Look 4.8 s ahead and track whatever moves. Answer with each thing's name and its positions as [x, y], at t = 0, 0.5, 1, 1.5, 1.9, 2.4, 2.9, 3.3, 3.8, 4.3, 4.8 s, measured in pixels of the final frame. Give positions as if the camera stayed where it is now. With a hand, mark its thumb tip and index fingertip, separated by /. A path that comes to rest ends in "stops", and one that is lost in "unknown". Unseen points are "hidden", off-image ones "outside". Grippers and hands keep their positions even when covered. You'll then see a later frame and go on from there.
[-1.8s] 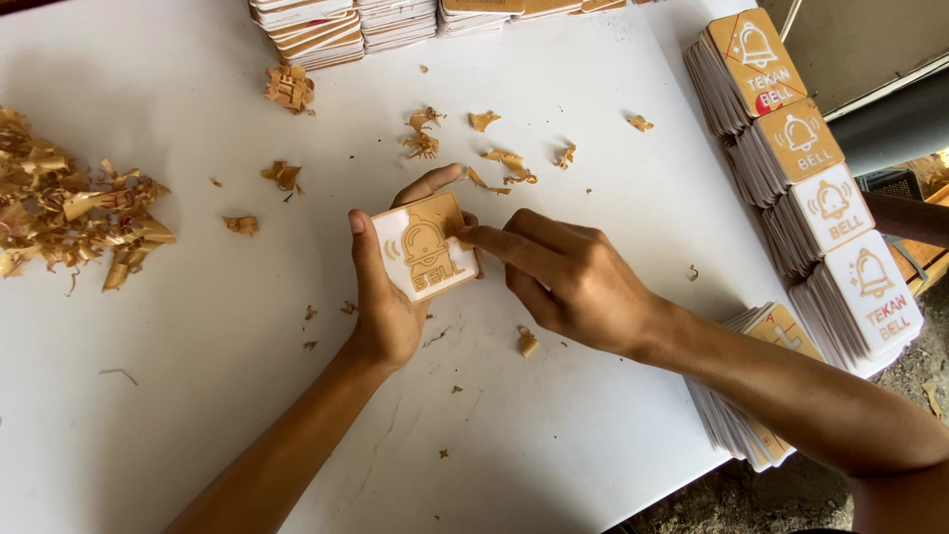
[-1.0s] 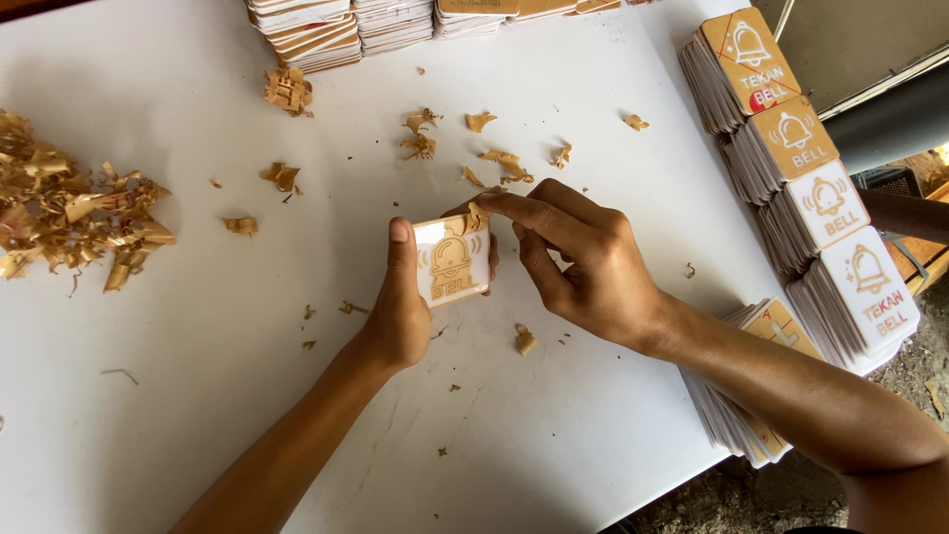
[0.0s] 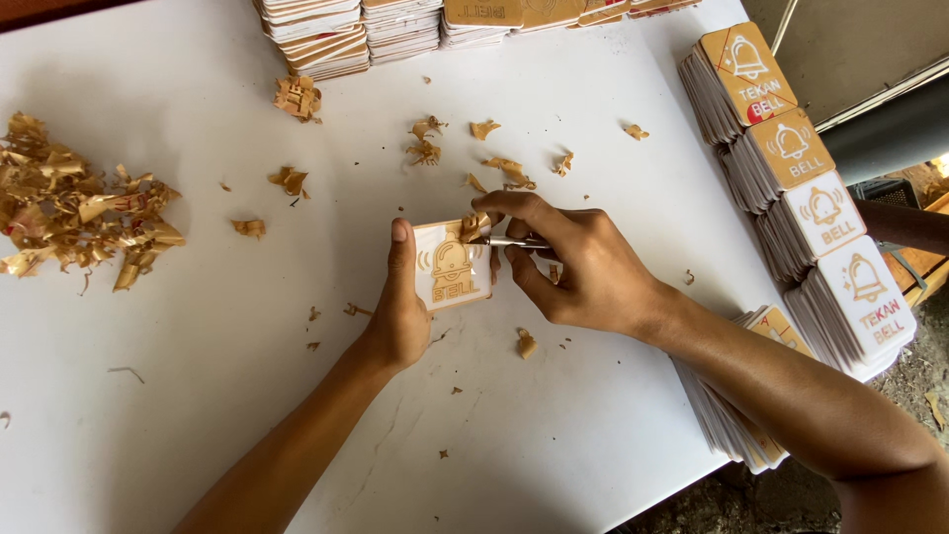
small square white bell sign: [451, 264] [456, 265] [438, 250] [423, 238] [421, 238] [421, 237] [416, 231] [422, 237] [427, 246] stops
metal craft knife: [513, 242] [539, 219] [567, 195] [523, 187] [547, 217] [539, 211] [531, 206] [468, 239] [503, 245] [506, 246] [514, 254]
left hand: [396, 226]/[485, 224] [403, 227]/[492, 227] [382, 217]/[489, 204] [357, 210]/[454, 187] [353, 209]/[453, 188] [355, 208]/[453, 196] [351, 211]/[436, 171] [364, 215]/[459, 181] [364, 210]/[466, 194] [375, 210]/[477, 201] [372, 217]/[466, 192]
right hand: [527, 252]/[483, 205] [527, 243]/[475, 223] [565, 194]/[530, 165] [544, 203]/[511, 150] [508, 218]/[533, 198] [533, 206]/[543, 163] [540, 213]/[508, 192] [518, 246]/[471, 237] [512, 251]/[466, 246] [506, 249]/[458, 248] [515, 256]/[456, 263]

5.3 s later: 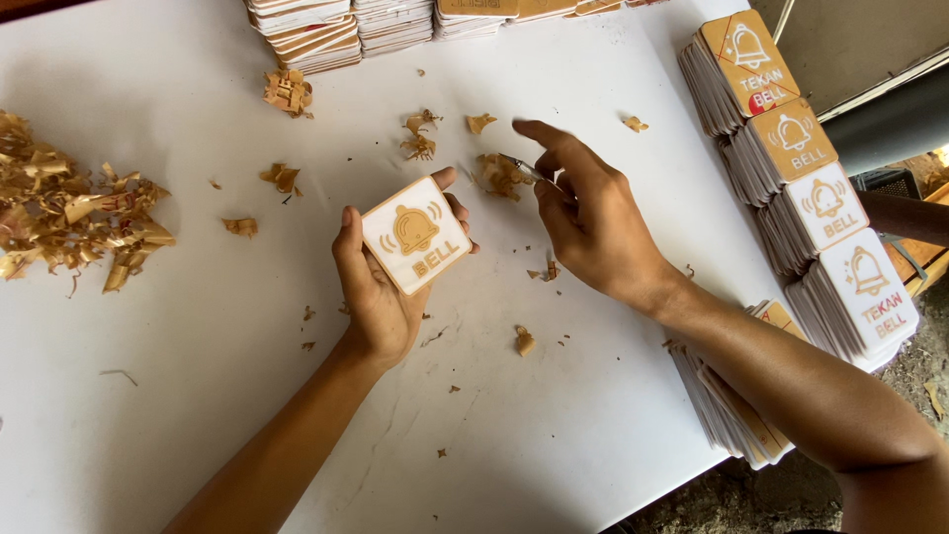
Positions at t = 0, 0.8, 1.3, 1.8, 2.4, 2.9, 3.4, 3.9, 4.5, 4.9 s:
small square white bell sign: [415, 234] [455, 203] [448, 199] [444, 197] [452, 205] [442, 201] [442, 201] [439, 201] [446, 213] [445, 211]
metal craft knife: [535, 174] hidden hidden hidden hidden hidden hidden [475, 210] [489, 216] [497, 219]
left hand: [350, 207]/[447, 179] [384, 173]/[437, 128] [376, 177]/[428, 139] [373, 180]/[423, 140] [381, 187]/[440, 148] [372, 188]/[432, 150] [370, 187]/[437, 143] [367, 188]/[433, 145] [378, 186]/[443, 136] [369, 185]/[433, 136]
right hand: [544, 185]/[518, 135] [520, 225]/[478, 206] [528, 224]/[485, 202] [516, 231]/[467, 205] [505, 229]/[466, 202] [514, 234]/[471, 215] [509, 236]/[462, 215] [501, 231]/[453, 194] [522, 234]/[475, 204] [515, 240]/[477, 203]

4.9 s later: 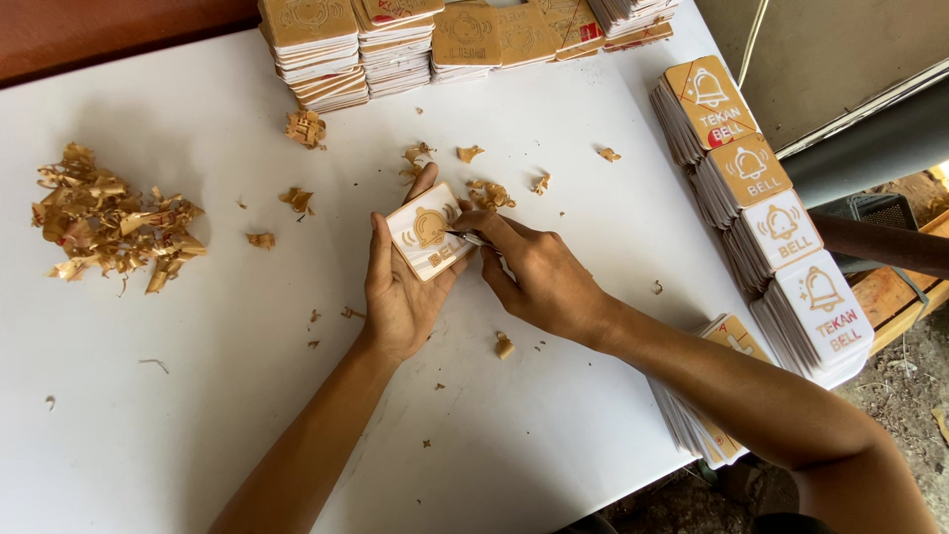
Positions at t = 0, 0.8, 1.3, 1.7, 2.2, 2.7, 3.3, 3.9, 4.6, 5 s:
metal craft knife: [474, 239] hidden hidden hidden hidden [468, 237] [472, 248] [495, 231] [482, 253] [475, 253]
left hand: [367, 209]/[423, 168] [367, 214]/[429, 174] [375, 215]/[434, 164] [384, 218]/[445, 165] [386, 218]/[446, 166] [375, 214]/[439, 168] [386, 210]/[454, 175] [375, 214]/[447, 174] [375, 213]/[443, 174] [370, 212]/[431, 171]
right hand: [490, 256]/[457, 225] [483, 259]/[451, 239] [489, 254]/[448, 234] [491, 247]/[448, 227] [486, 254]/[445, 239] [493, 249]/[452, 223] [486, 258]/[446, 228] [495, 241]/[468, 200] [490, 262]/[452, 238] [487, 259]/[440, 230]

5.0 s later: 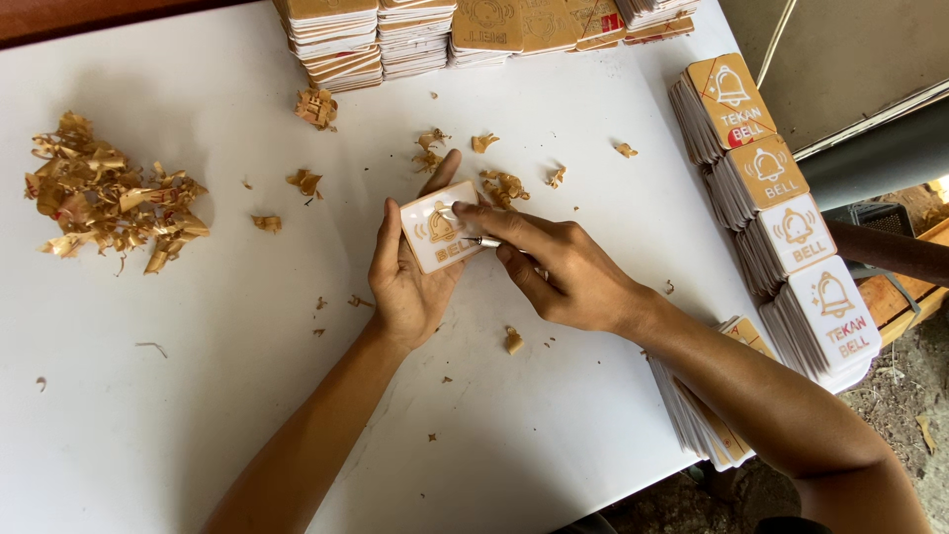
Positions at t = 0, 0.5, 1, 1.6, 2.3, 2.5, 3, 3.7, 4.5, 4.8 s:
left hand: [388, 198]/[450, 159] [396, 198]/[463, 160] [400, 199]/[476, 164] [404, 198]/[484, 169] [390, 195]/[465, 157] [383, 193]/[457, 157] [379, 198]/[441, 155] [381, 198]/[439, 167] [380, 199]/[439, 173] [380, 195]/[431, 167]
right hand: [507, 252]/[462, 220] [511, 235]/[480, 221] [515, 234]/[481, 221] [507, 248]/[462, 233] [524, 233]/[483, 217] [544, 202]/[504, 166] [504, 240]/[465, 225] [503, 246]/[464, 234] [501, 248]/[459, 233] [500, 251]/[453, 241]

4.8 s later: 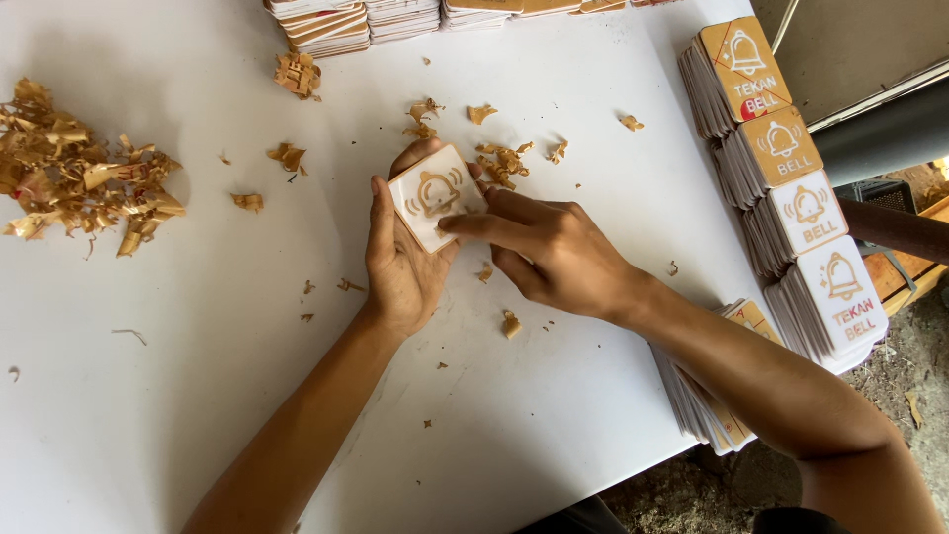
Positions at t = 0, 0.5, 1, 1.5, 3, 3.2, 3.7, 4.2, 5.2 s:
metal craft knife: hidden [453, 224] hidden hidden hidden hidden hidden hidden [489, 231]
left hand: [367, 172]/[422, 142] [363, 172]/[421, 134] [364, 173]/[421, 146] [361, 174]/[417, 151] [352, 177]/[405, 156] [354, 176]/[408, 157] [348, 176]/[403, 151] [348, 173]/[405, 151] [350, 175]/[402, 168]
right hand: [497, 233]/[447, 222] [494, 234]/[457, 221] [496, 237]/[454, 225] [492, 240]/[450, 226] [487, 252]/[449, 225] [489, 249]/[449, 224] stops

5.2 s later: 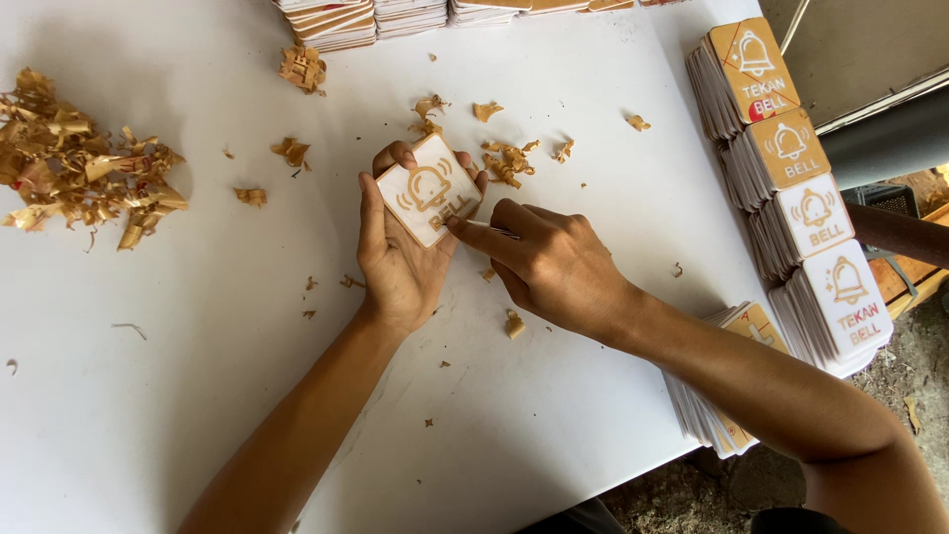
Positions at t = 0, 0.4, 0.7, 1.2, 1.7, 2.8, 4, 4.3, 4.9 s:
small square white bell sign: [429, 190] [429, 190] [432, 191] [433, 191] [437, 192] [437, 193] [453, 197] [454, 197] [447, 192]
metal craft knife: [495, 228] [494, 229] [488, 228] [476, 226] [465, 225] hidden [498, 237] [487, 237] [516, 220]
left hand: [356, 170]/[408, 164] [358, 168]/[410, 163] [360, 169]/[413, 165] [361, 166]/[415, 153] [368, 170]/[430, 145] [366, 168]/[423, 163] [390, 176]/[437, 166] [392, 178]/[438, 169] [375, 159]/[437, 123]
right hand: [501, 245]/[462, 232] [499, 246]/[463, 236] [498, 243]/[456, 229] [487, 253]/[438, 237] [492, 233]/[464, 221] [495, 241]/[449, 227] [484, 240]/[473, 220] [483, 235]/[475, 224] [494, 228]/[484, 206]

